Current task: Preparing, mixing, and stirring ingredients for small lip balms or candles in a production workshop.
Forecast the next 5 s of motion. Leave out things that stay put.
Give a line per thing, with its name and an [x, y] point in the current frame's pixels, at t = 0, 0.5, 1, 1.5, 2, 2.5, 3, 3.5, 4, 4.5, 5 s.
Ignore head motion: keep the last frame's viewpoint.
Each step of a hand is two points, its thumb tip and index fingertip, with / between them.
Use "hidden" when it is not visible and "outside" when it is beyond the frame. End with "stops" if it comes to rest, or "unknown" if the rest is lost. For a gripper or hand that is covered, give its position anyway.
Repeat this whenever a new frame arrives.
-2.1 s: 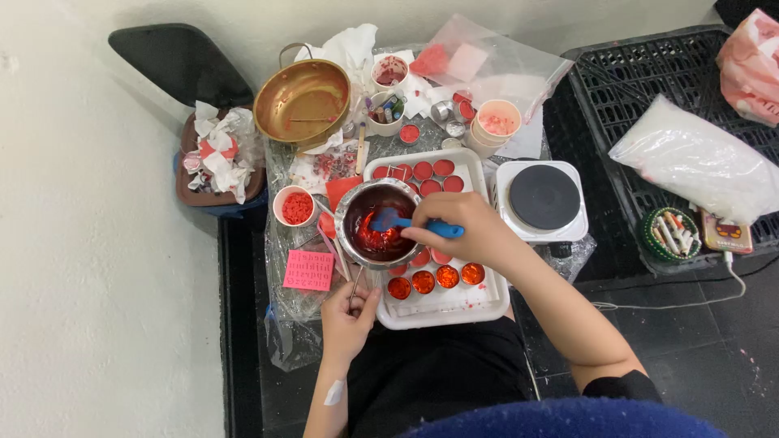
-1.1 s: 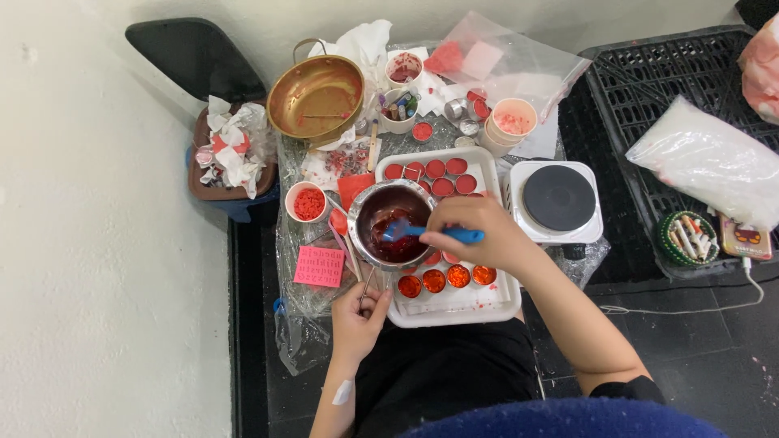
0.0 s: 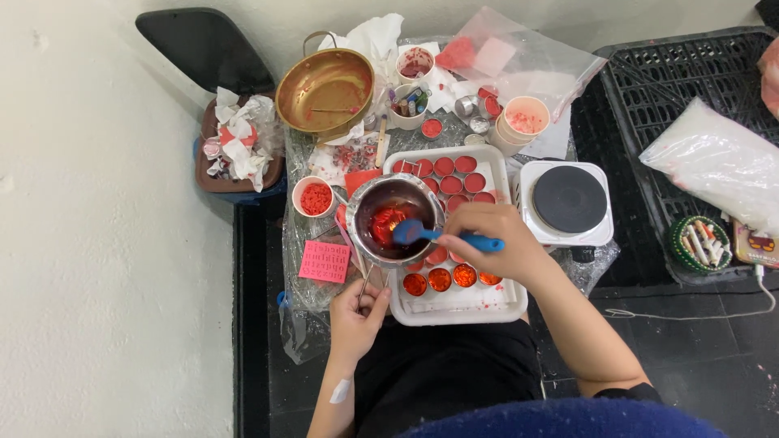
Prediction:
steel melting pot with wire handle: [394, 219] [404, 228] [403, 237] [405, 239] [406, 239] [409, 239] [414, 240] [421, 244] [429, 249] stops
blue silicone spatula: [446, 237] [448, 248] [483, 249] [503, 258] [509, 261] [474, 261] [475, 272] [466, 272] [473, 276] [474, 267] [471, 278]
left hand: [388, 291]/[380, 304] [392, 299]/[381, 312] [389, 308]/[378, 316] [390, 307]/[380, 317] [390, 307]/[381, 316] [392, 305]/[382, 316] [398, 307]/[385, 320] [402, 312]/[392, 320] [407, 317]/[398, 326] [409, 318]/[409, 308] [409, 318]/[406, 314]
right hand: [442, 242]/[451, 240] [449, 258]/[454, 252] [500, 259]/[501, 253] [517, 289]/[528, 280] [525, 301]/[539, 288] [478, 286]/[487, 279] [486, 280]/[488, 275] [473, 289]/[479, 279] [482, 277]/[484, 278] [479, 271]/[480, 269] [476, 283]/[479, 281]

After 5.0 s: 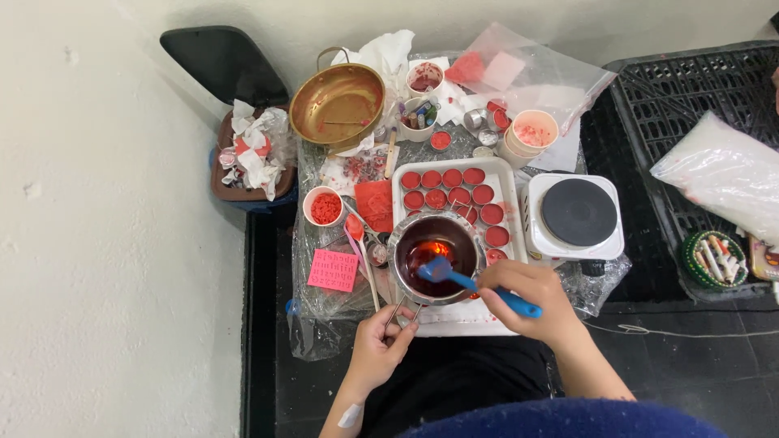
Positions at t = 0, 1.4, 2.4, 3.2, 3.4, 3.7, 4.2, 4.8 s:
steel melting pot with wire handle: [436, 257] [435, 257] [418, 237] [431, 240] [432, 242] [428, 244] [417, 241] [422, 242]
blue silicone spatula: [477, 287] [487, 280] [459, 315] [438, 287] [440, 277] [458, 257] [477, 280] [484, 266]
left hand: [415, 325]/[412, 322] [415, 327]/[412, 319] [412, 309]/[408, 301] [426, 311]/[418, 297] [424, 312]/[417, 299] [417, 314]/[412, 308] [404, 311]/[400, 305] [406, 312]/[400, 306]
right hand: [482, 292]/[485, 290] [492, 285]/[496, 286] [451, 361]/[472, 339] [433, 300]/[445, 299] [439, 271]/[444, 279] [478, 255]/[473, 262] [492, 312]/[488, 299] [512, 287]/[505, 282]

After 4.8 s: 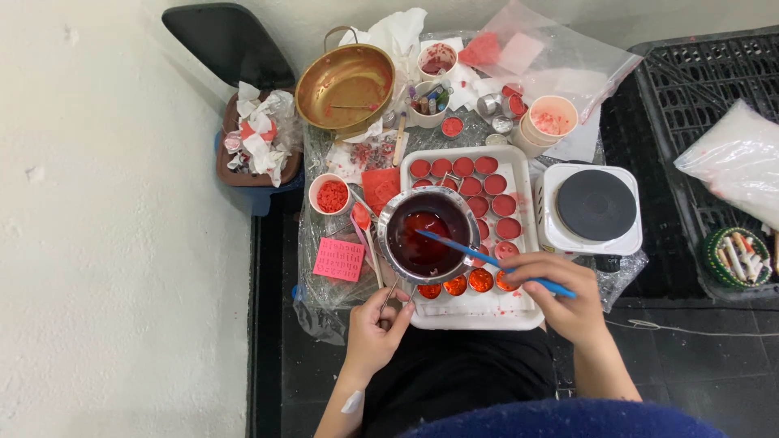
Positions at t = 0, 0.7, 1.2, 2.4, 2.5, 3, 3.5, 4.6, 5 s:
steel melting pot with wire handle: [428, 235] [439, 241] [442, 241] [446, 246] [444, 244] [429, 239] [422, 238] [423, 236] [432, 237]
blue silicone spatula: [493, 262] [510, 281] [456, 290] [465, 266] [461, 273] [475, 262] [471, 274] [502, 262] [493, 272]
left hand: [411, 306]/[406, 300] [416, 311]/[411, 305] [423, 310]/[418, 304] [424, 314]/[420, 307] [422, 312]/[419, 306] [410, 308]/[407, 305] [404, 309]/[400, 301] [406, 308]/[401, 302] [412, 308]/[407, 304]
right hand: [521, 284]/[514, 279] [533, 288]/[532, 291] [454, 332]/[458, 306] [478, 289]/[474, 282] [472, 296]/[470, 291] [506, 294]/[489, 279] [510, 301]/[497, 296] [521, 279]/[527, 271] [511, 288]/[517, 277]

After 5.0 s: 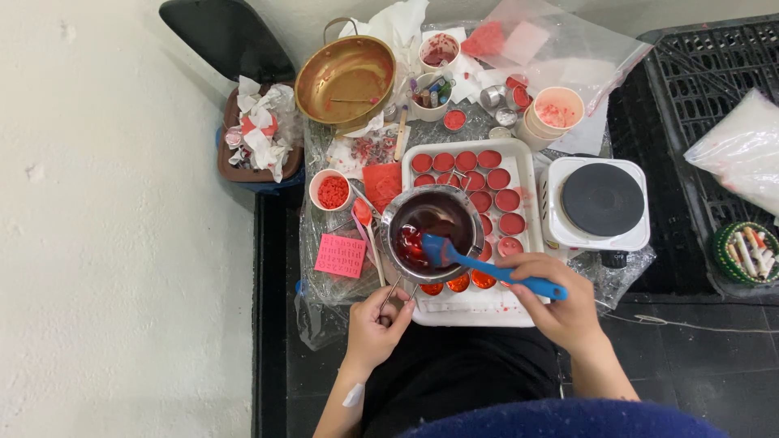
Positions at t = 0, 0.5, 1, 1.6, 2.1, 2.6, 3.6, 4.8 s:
steel melting pot with wire handle: [432, 232] [461, 225] [482, 222] [372, 232] [285, 240] [266, 247] [310, 227] [279, 257]
blue silicone spatula: [493, 270] [542, 264] [541, 261] [404, 263] [273, 286] stops
pink silicone alphabet mold: [341, 254] [341, 254] [341, 254] [341, 254] [341, 261] [332, 220] [407, 171] [328, 258]
left hand: [412, 304]/[407, 299] [430, 296]/[426, 292] [449, 294]/[445, 290] [365, 307]/[363, 301] [300, 316]/[299, 309] [283, 322]/[281, 316] [316, 301]/[314, 295] [288, 331]/[287, 325]
right hand: [511, 285]/[518, 274] [559, 279]/[561, 270] [539, 290]/[545, 279] [451, 291]/[455, 261] [362, 270]/[349, 254] [354, 213]/[351, 205] [429, 172]/[428, 164] [342, 282]/[334, 273]

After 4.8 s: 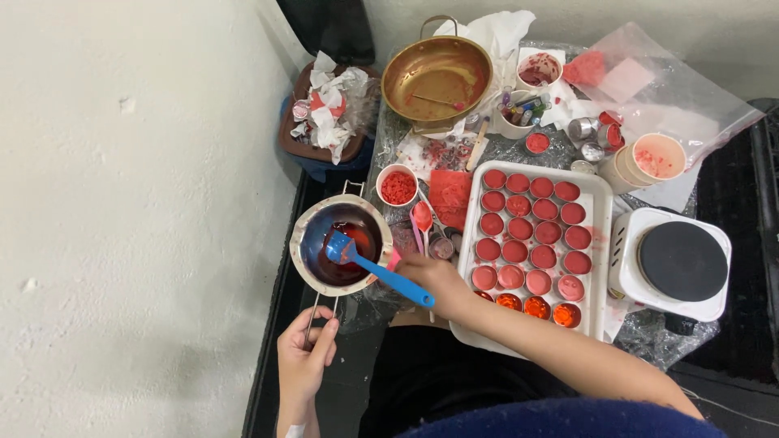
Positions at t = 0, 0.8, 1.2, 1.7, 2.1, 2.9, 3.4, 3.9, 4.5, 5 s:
steel melting pot with wire handle: [341, 245] [346, 249] [343, 248] [355, 256] [355, 255] [373, 258] [382, 259] [381, 264] [385, 255] [388, 252]
blue silicone spatula: [379, 271] [379, 271] [379, 271] [379, 271] [379, 271] [379, 271] [379, 271] [423, 290] [435, 276] [448, 266]
left hand: [335, 321]/[333, 315] [340, 325]/[340, 319] [338, 324]/[338, 318] [346, 327]/[346, 321] [348, 325]/[348, 321] [361, 325]/[360, 321] [370, 327]/[371, 327] [399, 343]/[404, 338] [409, 328]/[409, 324] [384, 325]/[382, 318]
right hand: [399, 286]/[393, 275] [404, 270]/[409, 257] [405, 280]/[397, 268] [415, 222]/[413, 224] [421, 216]/[419, 213] [436, 213]/[431, 217] [457, 182]/[455, 162] [450, 304]/[440, 280] [459, 279]/[449, 265] [473, 268]/[461, 255]

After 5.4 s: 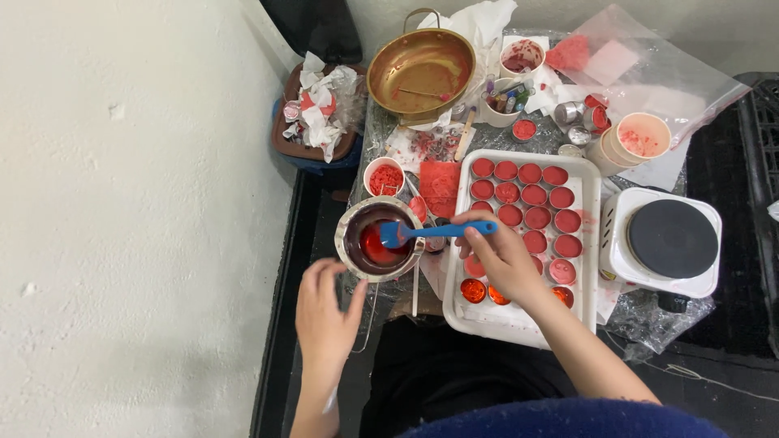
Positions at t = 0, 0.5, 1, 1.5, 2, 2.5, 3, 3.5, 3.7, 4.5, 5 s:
blue silicone spatula: [436, 231] [404, 242] [367, 243] [349, 220] [338, 206] [333, 200] [324, 180] [327, 175] [331, 178] [317, 225] [318, 232]
thin wax-tipped stick: [422, 94] [422, 94] [422, 94] [422, 94] [422, 94] [422, 94] [422, 94] [412, 129] [408, 146] [383, 236] [377, 229]
left hand: [363, 281]/[340, 267] [409, 246]/[404, 233] [371, 243]/[358, 235] [349, 232]/[349, 223] [347, 227]/[347, 219] [347, 225]/[347, 218] [349, 215]/[352, 211] [356, 214]/[358, 210] [356, 215]/[358, 211] [313, 216]/[311, 210] [313, 209]/[314, 206]
right hand: [468, 232]/[455, 224] [431, 250]/[420, 218] [468, 207]/[472, 203] [460, 143]/[476, 140] [421, 178]/[426, 174] [407, 158]/[412, 153] [433, 89]/[434, 91] [426, 102]/[428, 100] [432, 92]/[429, 80] [404, 231]/[402, 223] [395, 221]/[392, 217]

